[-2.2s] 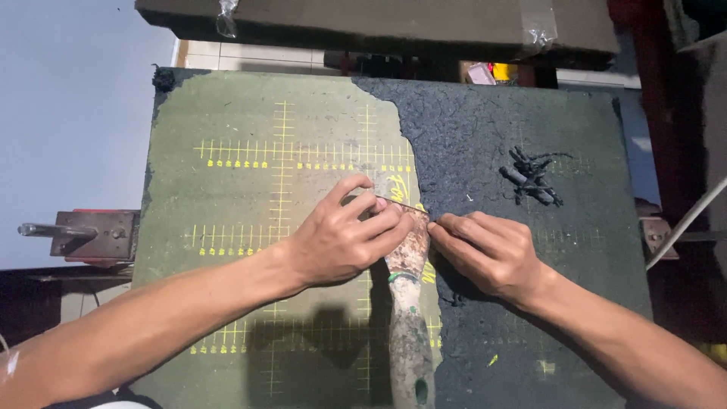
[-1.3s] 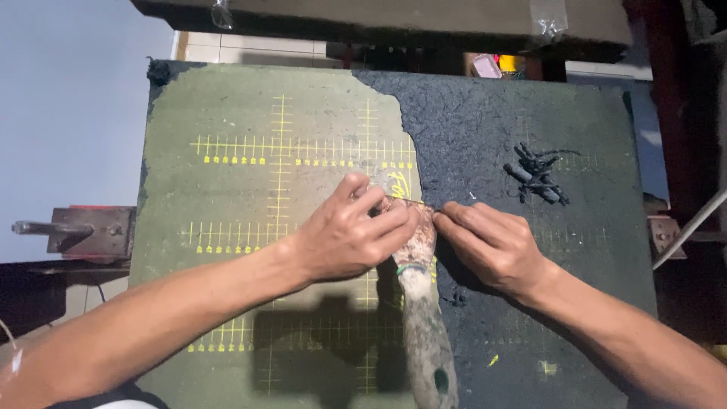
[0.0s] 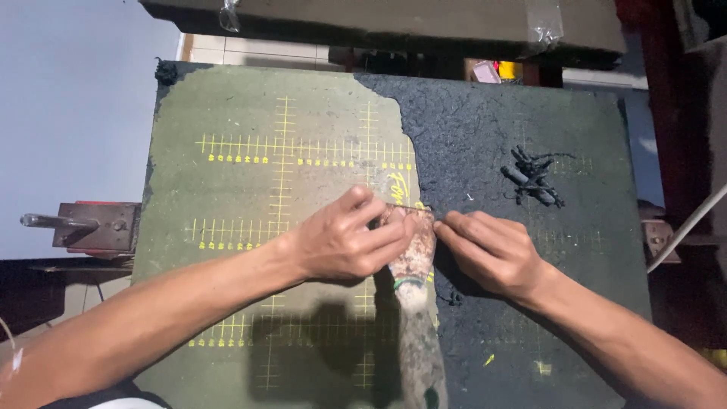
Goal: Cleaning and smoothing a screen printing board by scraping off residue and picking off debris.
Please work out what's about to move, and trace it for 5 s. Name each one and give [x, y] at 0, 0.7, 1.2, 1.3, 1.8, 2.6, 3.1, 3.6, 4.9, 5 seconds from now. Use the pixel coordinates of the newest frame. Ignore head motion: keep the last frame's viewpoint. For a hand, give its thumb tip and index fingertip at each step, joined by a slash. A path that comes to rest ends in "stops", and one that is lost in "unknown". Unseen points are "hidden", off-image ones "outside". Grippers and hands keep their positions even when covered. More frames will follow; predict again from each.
paint-stained scraper with white handle: [416, 304] [419, 289] [384, 298] [383, 297] [383, 302] [409, 302] [409, 299] [415, 293] [416, 282] [418, 279]
left hand: [405, 236]/[405, 228] [403, 217]/[405, 212] [384, 215]/[387, 212] [383, 216]/[388, 212] [378, 218]/[387, 217] [404, 228]/[408, 224] [400, 226]/[399, 221] [397, 230]/[404, 222] [401, 229]/[409, 211] [400, 223]/[410, 204]
right hand: [444, 235]/[437, 237] [447, 216]/[435, 218] [451, 205]/[445, 197] [441, 214]/[430, 200] [439, 214]/[442, 218] [443, 223]/[443, 228] [437, 221]/[433, 225] [436, 223]/[433, 225] [440, 212]/[433, 214] [440, 212]/[434, 211]

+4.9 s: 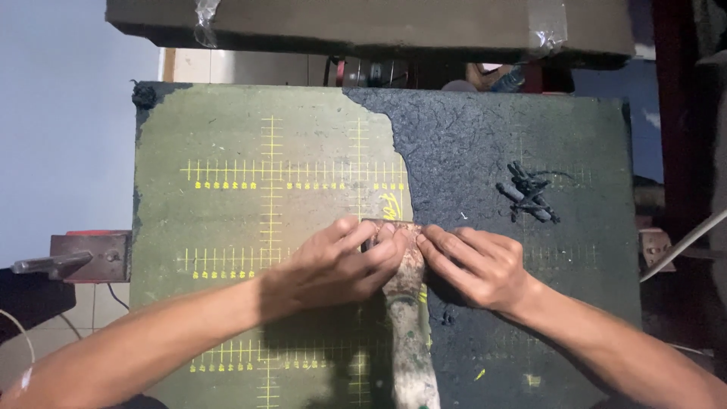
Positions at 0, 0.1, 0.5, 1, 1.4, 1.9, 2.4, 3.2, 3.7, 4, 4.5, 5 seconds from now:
paint-stained scraper with white handle: [407, 316] [409, 312] [406, 320] [409, 315] [408, 315] [409, 316] [405, 311] [403, 309] [408, 316] [408, 309] [406, 307] [389, 314]
left hand: [392, 258]/[400, 241] [391, 251]/[401, 233] [388, 259]/[399, 244] [396, 257]/[402, 239] [397, 259]/[402, 243] [396, 258]/[404, 237] [391, 248]/[400, 232] [385, 249]/[399, 232] [392, 248]/[402, 236] [389, 248]/[403, 231] [393, 234]/[406, 224] [391, 243]/[397, 233]

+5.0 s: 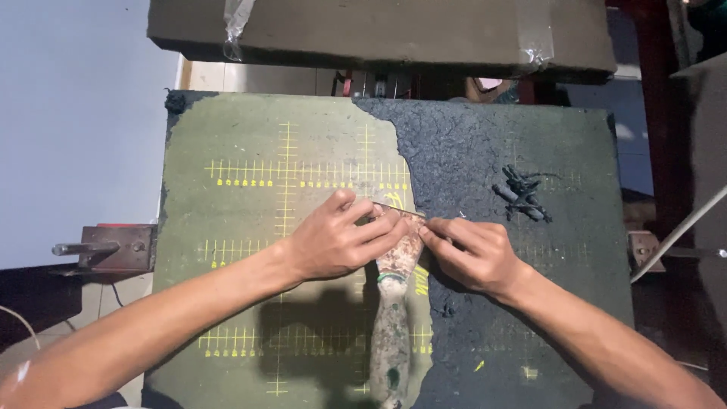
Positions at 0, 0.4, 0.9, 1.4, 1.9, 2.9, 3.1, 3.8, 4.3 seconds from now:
paint-stained scraper with white handle: [392, 299] [387, 281] [363, 259] [342, 232] [348, 215] [376, 193] [360, 196] [346, 201] [343, 204]
left hand: [394, 233]/[399, 225] [397, 219]/[398, 215] [402, 222]/[406, 213] [389, 207]/[401, 210] [402, 215]/[408, 208] [406, 275]/[406, 159] [396, 212]/[376, 184] [397, 202]/[382, 190] [401, 211]/[386, 201]
right hand: [431, 235]/[427, 242] [429, 234]/[423, 233] [432, 236]/[424, 234] [467, 187]/[451, 183] [445, 200]/[428, 188] [403, 236]/[383, 176] [404, 227]/[376, 179] [399, 204]/[380, 179] [399, 202]/[379, 179]

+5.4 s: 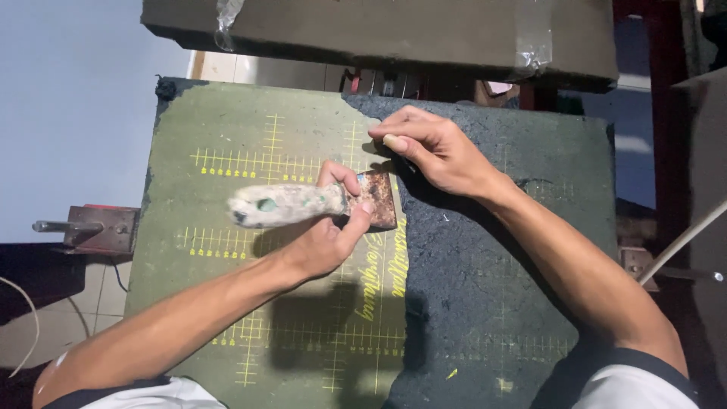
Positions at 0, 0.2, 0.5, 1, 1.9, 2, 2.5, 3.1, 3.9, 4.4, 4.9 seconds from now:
paint-stained scraper with white handle: [318, 201] [323, 202] [325, 201] [327, 200] [343, 223] [356, 221] [327, 184] [321, 185] [322, 176] [328, 171] [324, 181]
left hand: [366, 205]/[353, 192] [371, 206]/[358, 195] [379, 206]/[362, 196] [384, 210]/[366, 199] [379, 232]/[376, 198] [389, 210]/[372, 174] [361, 178]/[353, 170] [361, 166]/[362, 157] [364, 153]/[360, 157] [367, 152]/[358, 150] [363, 159]/[355, 155]
right hand: [388, 142]/[367, 135] [385, 143]/[367, 142] [387, 193]/[376, 174] [384, 191]/[382, 180] [411, 215]/[403, 197] [417, 203]/[405, 187] [388, 173]/[386, 175] [387, 168]/[387, 172] [387, 168]/[383, 168] [390, 166]/[389, 166] [387, 168]/[389, 172]

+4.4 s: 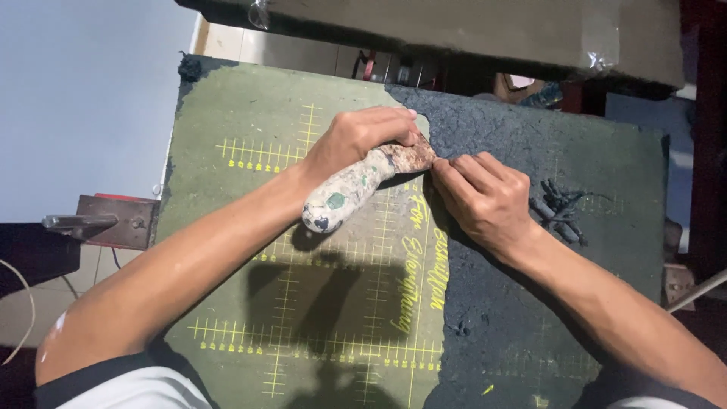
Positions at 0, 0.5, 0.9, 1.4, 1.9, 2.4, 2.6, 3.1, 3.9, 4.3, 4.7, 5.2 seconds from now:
paint-stained scraper with white handle: [371, 170] [367, 182] [371, 164] [369, 174] [381, 190] [390, 192] [387, 190] [390, 185] [403, 188] [389, 180] [400, 186] [405, 181]
left hand: [416, 152]/[404, 149] [412, 160]/[403, 154] [423, 152]/[410, 147] [419, 157]/[408, 148] [399, 132]/[386, 144] [399, 133]/[399, 140] [397, 133]/[396, 137] [391, 127]/[393, 134] [400, 129]/[398, 132] [391, 118]/[391, 126] stops
right hand: [441, 169]/[439, 169] [440, 173]/[440, 176] [441, 169]/[439, 168] [453, 164]/[444, 165] [433, 138]/[426, 136] [428, 148]/[421, 140] [427, 146]/[419, 138] [426, 143]/[421, 136] [428, 141]/[418, 134] [425, 133]/[417, 129] [427, 136]/[421, 131] [432, 138]/[420, 132]

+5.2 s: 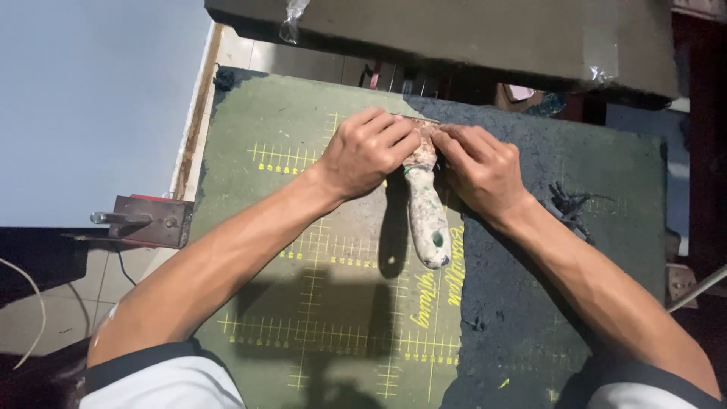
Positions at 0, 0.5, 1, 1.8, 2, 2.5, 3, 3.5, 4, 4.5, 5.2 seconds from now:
paint-stained scraper with white handle: [421, 184] [418, 184] [416, 182] [406, 176] [402, 171] [400, 170] stops
left hand: [409, 126]/[413, 136] [410, 123]/[413, 134] [409, 123]/[409, 135] [412, 121]/[409, 129] [416, 117]/[409, 127] [412, 119]/[406, 126] [410, 120]/[402, 128] [409, 112]/[403, 121] [404, 116]/[395, 128] [402, 109]/[396, 121] [401, 111]/[396, 123]
right hand: [447, 144]/[435, 139] [451, 143]/[437, 138] [447, 146]/[434, 139] [439, 132]/[431, 133] [442, 134]/[430, 132] [438, 133]/[426, 131] [442, 137]/[430, 134] [435, 130]/[423, 126] [442, 137]/[426, 134] [437, 128]/[422, 126] [440, 136]/[422, 129]

